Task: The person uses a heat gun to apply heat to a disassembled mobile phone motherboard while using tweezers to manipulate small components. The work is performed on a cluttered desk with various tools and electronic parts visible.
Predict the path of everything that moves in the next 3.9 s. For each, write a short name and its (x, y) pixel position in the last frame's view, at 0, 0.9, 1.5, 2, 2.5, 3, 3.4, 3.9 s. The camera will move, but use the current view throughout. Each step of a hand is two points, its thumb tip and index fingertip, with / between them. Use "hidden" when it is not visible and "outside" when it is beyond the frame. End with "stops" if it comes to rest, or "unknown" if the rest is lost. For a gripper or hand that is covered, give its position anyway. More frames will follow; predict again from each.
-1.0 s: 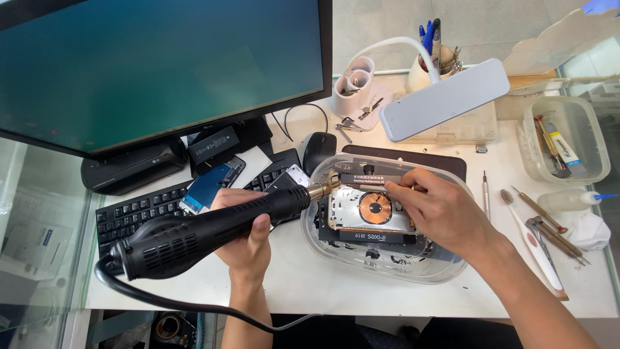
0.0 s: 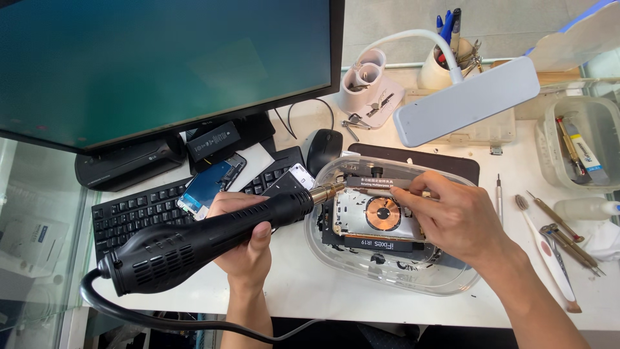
right hand: (417, 204)/(394, 192) (408, 202)/(390, 189) (409, 204)/(391, 190) (407, 207)/(390, 192) (407, 203)/(385, 192) (412, 203)/(387, 191) (411, 201)/(384, 191) (404, 201)/(382, 193)

